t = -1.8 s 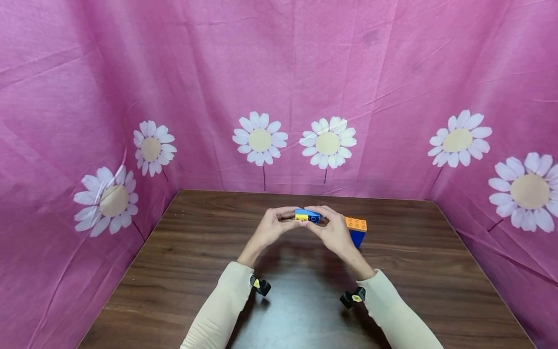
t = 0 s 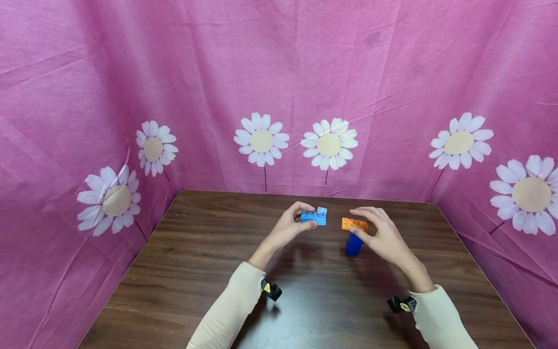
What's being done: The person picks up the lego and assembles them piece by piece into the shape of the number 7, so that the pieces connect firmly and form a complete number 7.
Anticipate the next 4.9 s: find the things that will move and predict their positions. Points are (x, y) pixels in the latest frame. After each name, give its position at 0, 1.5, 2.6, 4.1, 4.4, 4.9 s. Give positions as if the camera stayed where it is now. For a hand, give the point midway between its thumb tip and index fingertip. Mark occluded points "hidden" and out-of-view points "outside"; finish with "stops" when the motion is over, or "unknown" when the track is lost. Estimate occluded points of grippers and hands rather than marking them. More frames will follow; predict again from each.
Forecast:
sky-blue lego brick with yellow piece: (313, 218) (324, 217) (328, 221) (328, 223) (327, 223) (323, 216)
dark blue lego column with orange top: (354, 236) (337, 236) stops
left hand: (321, 218) (334, 219) (344, 216) stops
right hand: (358, 223) (343, 226) stops

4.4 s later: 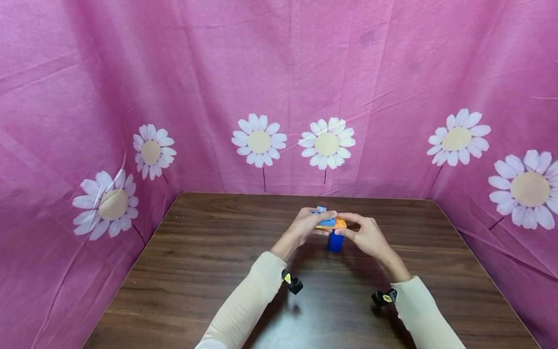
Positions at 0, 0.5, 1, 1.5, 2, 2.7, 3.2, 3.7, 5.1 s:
sky-blue lego brick with yellow piece: (326, 222) (322, 216) (315, 220) (303, 220) (299, 221) stops
dark blue lego column with orange top: (336, 237) (335, 236) (329, 236) (319, 236) (315, 234) stops
left hand: (341, 216) (339, 217) (331, 224) (319, 224) (314, 224) stops
right hand: (342, 224) (341, 225) (334, 225) (322, 224) (330, 220) (328, 208) (327, 219) (327, 217) (327, 209)

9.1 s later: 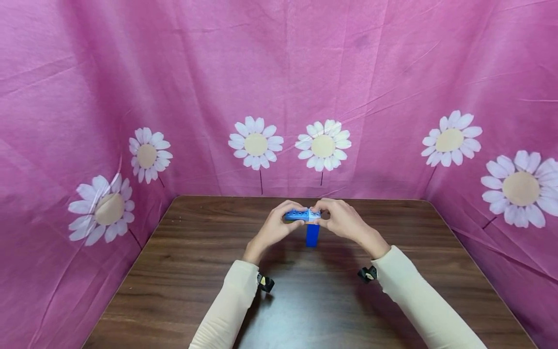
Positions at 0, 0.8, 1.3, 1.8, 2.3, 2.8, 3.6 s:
left hand: (311, 217) (305, 216) (305, 216) (293, 218) (293, 218) (293, 215) (297, 215)

